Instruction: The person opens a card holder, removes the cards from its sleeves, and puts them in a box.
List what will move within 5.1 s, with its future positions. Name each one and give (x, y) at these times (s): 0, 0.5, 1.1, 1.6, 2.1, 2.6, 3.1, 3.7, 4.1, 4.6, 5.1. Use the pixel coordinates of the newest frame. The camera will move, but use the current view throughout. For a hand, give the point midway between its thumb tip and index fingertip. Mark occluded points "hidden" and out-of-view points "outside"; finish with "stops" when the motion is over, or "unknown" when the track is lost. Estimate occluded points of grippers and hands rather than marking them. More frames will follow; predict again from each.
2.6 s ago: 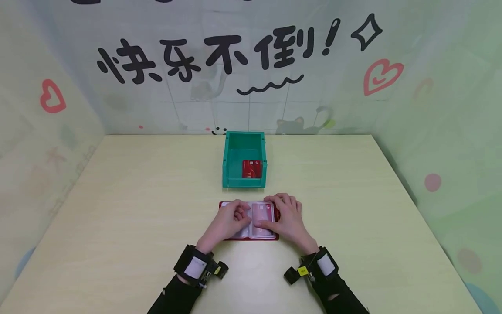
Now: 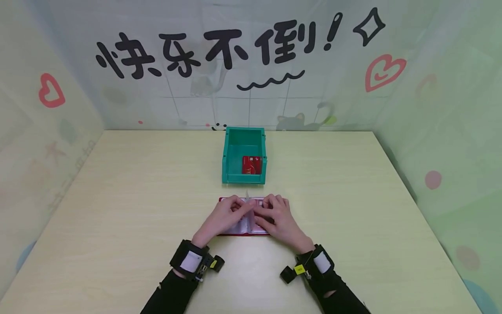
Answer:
red VIP card: (260, 215) (260, 215) (260, 215) (256, 216) (256, 216) (254, 216) (249, 214) (238, 210) (242, 184) (247, 159) (253, 162)
left hand: (247, 204) (235, 203) (242, 208) (244, 208) (244, 209) (242, 209) (241, 210) (232, 199) (235, 173) (243, 154) (248, 157)
right hand: (249, 211) (254, 206) stops

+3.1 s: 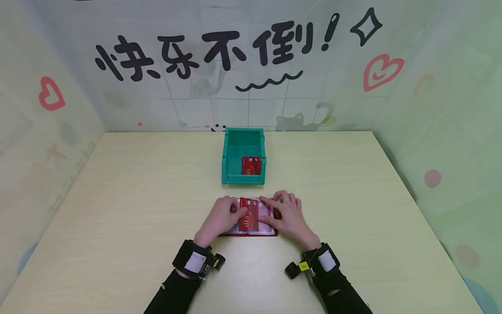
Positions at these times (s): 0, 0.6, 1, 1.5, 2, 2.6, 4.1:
red VIP card: (249, 215) (237, 211) (241, 185) (246, 159) (252, 163) stops
left hand: (240, 210) (232, 200) (234, 173) (242, 154) (247, 158) (249, 165) (250, 165)

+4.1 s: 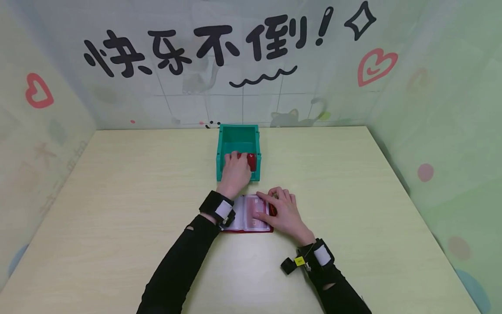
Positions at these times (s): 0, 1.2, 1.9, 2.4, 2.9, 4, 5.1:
left hand: (245, 162) (240, 204) (243, 201) (229, 199) (232, 202) (239, 206) (240, 209)

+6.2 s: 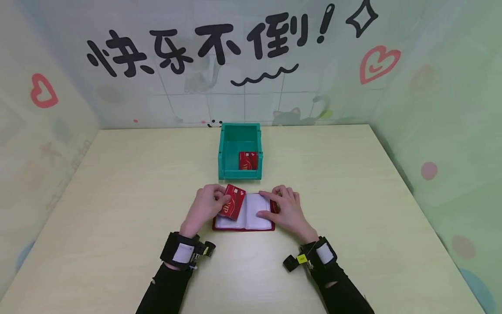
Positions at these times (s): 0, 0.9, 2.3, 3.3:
red VIP card: (232, 202) (241, 157) (248, 160) (246, 161)
left hand: (227, 192) (234, 154) (247, 169) unknown

